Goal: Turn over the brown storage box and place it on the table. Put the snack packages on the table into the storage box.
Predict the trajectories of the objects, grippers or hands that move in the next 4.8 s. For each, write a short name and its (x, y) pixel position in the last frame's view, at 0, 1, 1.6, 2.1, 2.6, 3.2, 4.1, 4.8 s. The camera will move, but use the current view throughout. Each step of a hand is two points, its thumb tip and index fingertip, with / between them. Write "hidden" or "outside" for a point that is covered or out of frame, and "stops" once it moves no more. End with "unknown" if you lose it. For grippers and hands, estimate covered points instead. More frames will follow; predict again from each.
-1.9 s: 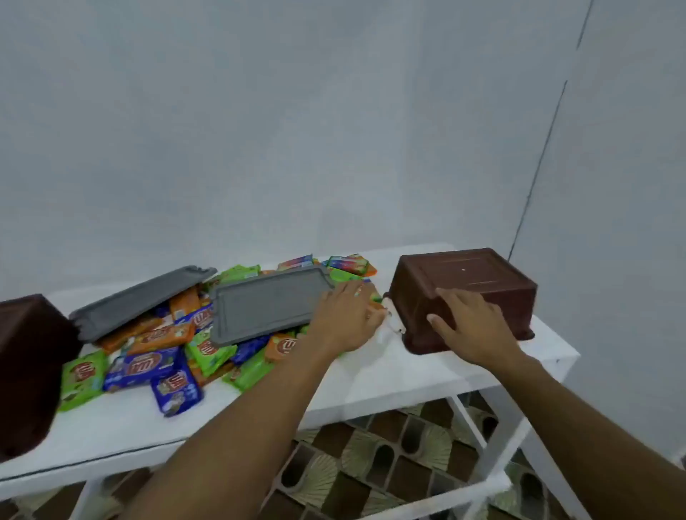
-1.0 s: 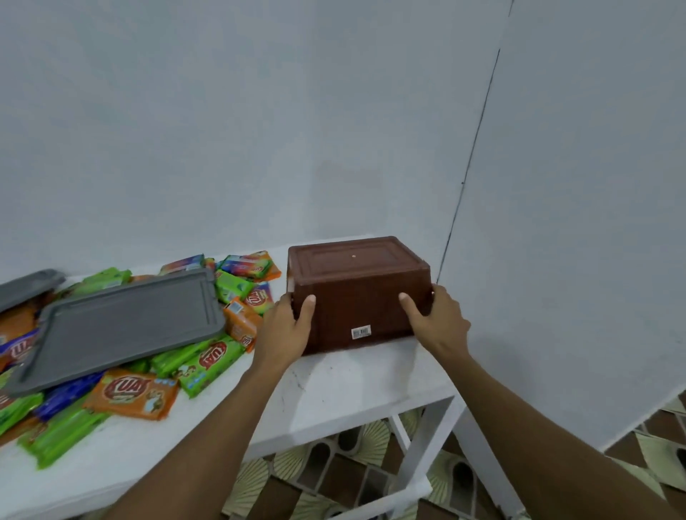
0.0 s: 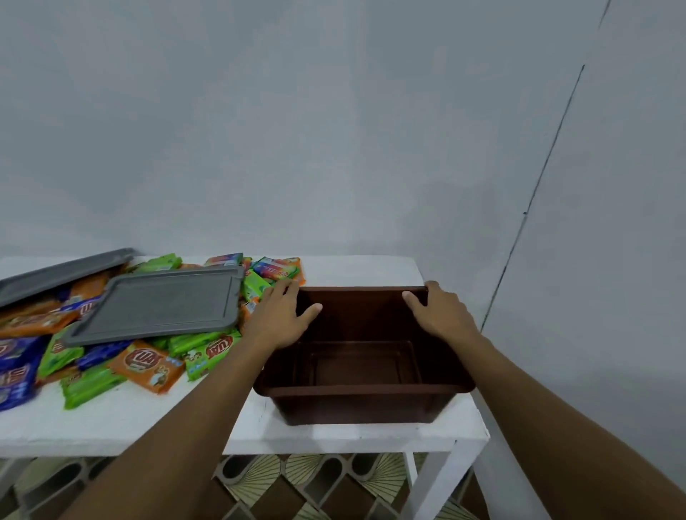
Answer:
brown storage box: (362, 354) (362, 338) stops
orange snack pack: (147, 366) (164, 373) (140, 374) (146, 348) (284, 283) (326, 347) (325, 340) (332, 342)
green snack pack: (212, 353) (212, 353) (208, 366) (204, 342) (366, 301) (385, 345) (383, 338) (373, 338)
green snack pack: (92, 384) (92, 384) (92, 384) (92, 384) (92, 384) (92, 384) (92, 384) (130, 370)
left hand: (318, 302)/(296, 278) (142, 374)/(158, 352) (130, 376)/(133, 364) (136, 343)/(144, 339) (279, 277)/(284, 275) (330, 341)/(337, 327) (329, 324)/(336, 304) (119, 388)/(130, 358)
right hand: (404, 295)/(426, 289) (211, 342)/(212, 337) (205, 375)/(210, 345) (197, 334)/(188, 310) (370, 291)/(363, 290) (388, 337)/(382, 329) (362, 321)/(362, 313) (192, 350)/(180, 336)

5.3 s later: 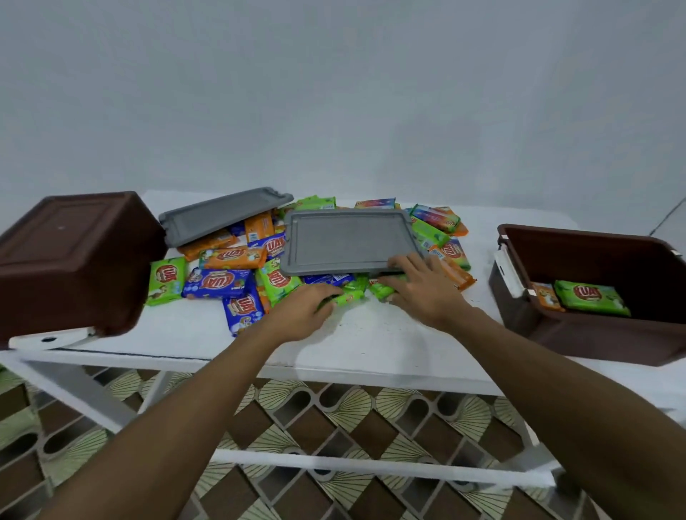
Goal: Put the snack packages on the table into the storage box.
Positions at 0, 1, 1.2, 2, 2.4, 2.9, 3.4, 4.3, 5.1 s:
gray plastic lid: (349, 241) (349, 241) (349, 241) (349, 241) (349, 241) (349, 241) (360, 242) (487, 202) (524, 226)
orange snack pack: (544, 297) (544, 297) (544, 297) (544, 297) (538, 290) (530, 292) stops
green snack pack: (345, 296) (478, 214) (560, 232) (546, 323) stops
green snack pack: (384, 287) (579, 225) (629, 263) (607, 334) stops
left hand: (334, 301)/(343, 287) (497, 196)/(494, 195) (579, 213)/(570, 212) (570, 314)/(550, 321) (577, 284)/(559, 291) (451, 212)/(448, 211) (338, 215)/(315, 218) (462, 179)/(447, 174) (448, 205)/(440, 203)
right hand: (391, 297)/(386, 277) (565, 200)/(562, 212) (609, 240)/(618, 251) (594, 305)/(595, 317) (589, 280)/(592, 295) (524, 208)/(522, 219) (404, 213)/(408, 217) (522, 193)/(531, 198) (515, 205)/(512, 212)

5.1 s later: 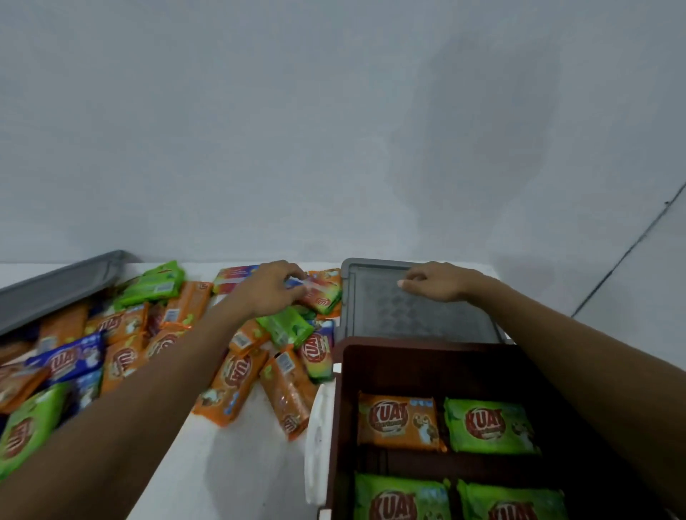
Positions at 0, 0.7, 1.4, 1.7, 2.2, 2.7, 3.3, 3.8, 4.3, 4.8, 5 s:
orange snack pack: (249, 336) (236, 333) (166, 310) (149, 325) (239, 313) (412, 430) (409, 434) (388, 432) stops
green snack pack: (285, 326) (278, 322) (245, 344) (242, 342) (347, 319) (499, 439) (496, 439) (480, 436) stops
rainbow snack pack: hidden (194, 365) (194, 365) (194, 365) (194, 365) (194, 365) (194, 365) (201, 362) (209, 359) (162, 352) (138, 359)
orange snack pack: (230, 384) (230, 384) (230, 384) (230, 384) (230, 384) (230, 384) (230, 384) (230, 384) (230, 384) (228, 385) (218, 395)
left hand: (307, 287)/(304, 279) (226, 334)/(245, 320) (175, 287)/(148, 303) (167, 305)/(163, 324) (253, 288)/(265, 296) (437, 411)/(430, 407) (419, 454)/(418, 404) (332, 351)/(331, 338) (212, 376)/(199, 335) (165, 374)/(181, 321) (149, 354)/(162, 324)
right hand: (397, 282)/(403, 283) (277, 303)/(283, 302) (230, 338)/(245, 329) (224, 334)/(244, 327) (331, 304)/(335, 305) (487, 432)/(463, 405) (484, 448)/(471, 398) (406, 376)/(405, 368) (240, 371)/(246, 356) (231, 378)/(242, 333) (214, 406)/(224, 352)

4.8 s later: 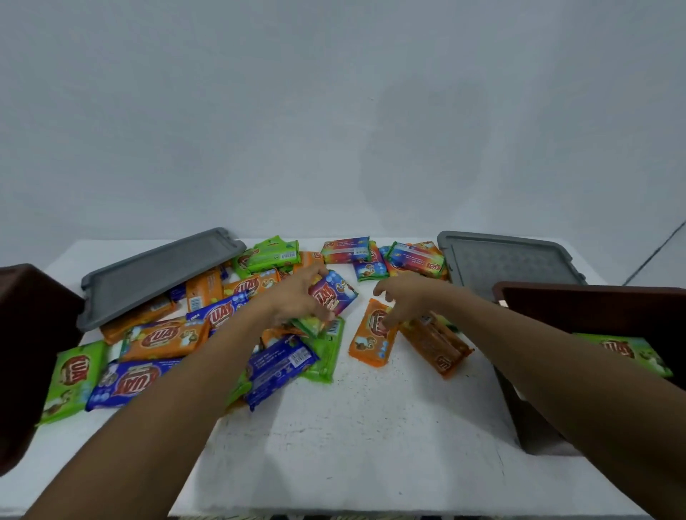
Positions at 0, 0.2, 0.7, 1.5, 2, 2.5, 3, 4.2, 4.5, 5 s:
rainbow snack pack: (326, 300) (306, 306) (322, 298) (600, 399) (552, 416) (553, 423) stops
orange snack pack: (374, 332) (370, 339) (404, 298) outside (654, 426) stops
orange snack pack: (436, 343) (436, 343) (436, 343) (436, 343) (436, 343) (436, 343) (431, 338) (371, 298) (427, 265) (556, 315)
rainbow snack pack: (416, 258) (416, 258) (416, 258) (416, 258) (416, 258) (415, 258) (415, 258) (423, 250) (527, 255) (620, 330)
left hand: (333, 318)/(332, 277) (317, 301)/(316, 279) (331, 284)/(333, 269) (607, 395)/(609, 379) (564, 413)/(562, 394) (503, 304)/(514, 292) (413, 338)/(425, 305) (376, 304)/(373, 292) (443, 251)/(435, 255) (584, 304)/(569, 303)
right hand: (379, 325)/(372, 291) (371, 347)/(359, 307) (403, 298)/(396, 289) (685, 391)/(645, 380) (661, 418)/(615, 407) (571, 325)/(560, 325) (460, 270)/(454, 272) (417, 251)/(417, 242) (528, 250)/(517, 244) (650, 369)/(629, 325)

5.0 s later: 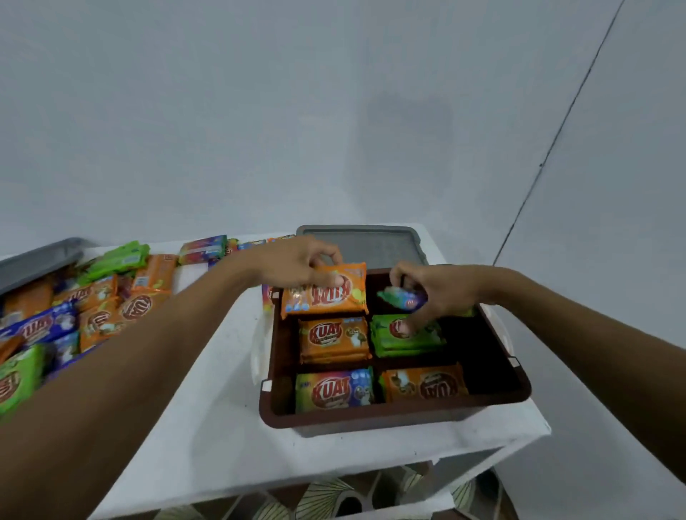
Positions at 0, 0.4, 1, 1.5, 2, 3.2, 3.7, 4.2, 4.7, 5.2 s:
orange snack pack: (325, 291) (336, 336) stops
rainbow snack pack: (413, 299) (401, 330) stops
rainbow snack pack: (203, 250) (203, 250) (203, 250) (203, 250) (203, 250) (212, 233) (332, 297) (339, 379) (335, 389) (334, 392)
rainbow snack pack: (255, 262) (255, 262) (255, 262) (255, 262) (255, 262) (282, 235) (424, 316) (425, 370) (424, 376) (427, 383)
left hand: (346, 278)/(341, 279) (351, 328)/(351, 310) (349, 346)/(344, 323) (322, 278)/(318, 274) (209, 257)/(206, 255) (221, 227)/(226, 221) (348, 292)/(350, 276) (349, 372)/(354, 360) (348, 384)/(353, 377) (322, 303)/(326, 298)
right hand: (399, 329)/(397, 293) (396, 357)/(385, 305) (404, 345)/(401, 314) (363, 290)/(368, 292) (275, 255)/(278, 257) (280, 233)/(280, 221) (418, 311)/(414, 310) (423, 358)/(402, 362) (417, 359)/(396, 365) (391, 300)/(373, 301)

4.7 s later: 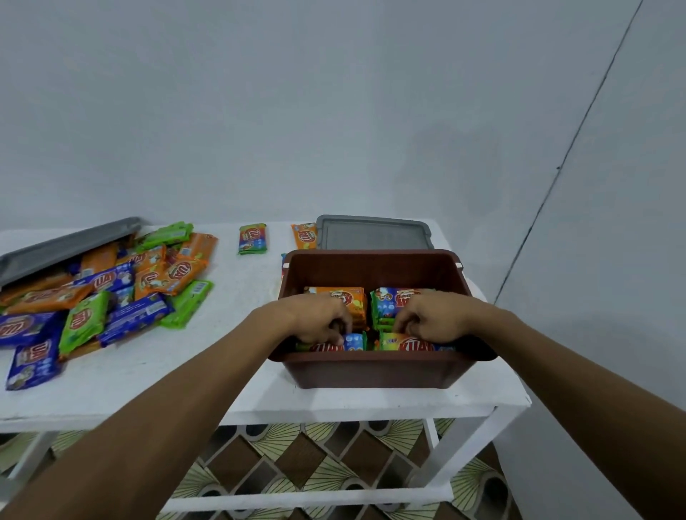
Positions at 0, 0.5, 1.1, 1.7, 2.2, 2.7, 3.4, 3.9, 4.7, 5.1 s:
rainbow snack pack: (253, 238) (253, 238) (253, 238) (247, 243) (254, 244) (300, 228) (340, 300) stops
rainbow snack pack: (294, 270) (294, 270) (294, 270) (282, 255) (303, 209) (391, 258) (408, 300) (406, 298) (414, 300) (414, 300)
left hand: (343, 340)/(349, 336) (326, 269)/(330, 266) (242, 251)/(249, 239) (251, 250)/(241, 227) (249, 248)/(255, 239) (307, 216)/(309, 209) (346, 289)/(352, 278) (349, 305)/(353, 282) (280, 223)/(286, 224) (299, 244)/(301, 228)
right hand: (405, 324)/(388, 330) (386, 271)/(372, 272) (296, 261)/(289, 247) (279, 253)/(279, 240) (298, 202)/(304, 195) (378, 249)/(363, 229) (398, 287)/(388, 270) (394, 307)/(388, 283) (338, 212)/(326, 220) (319, 227)/(316, 217)

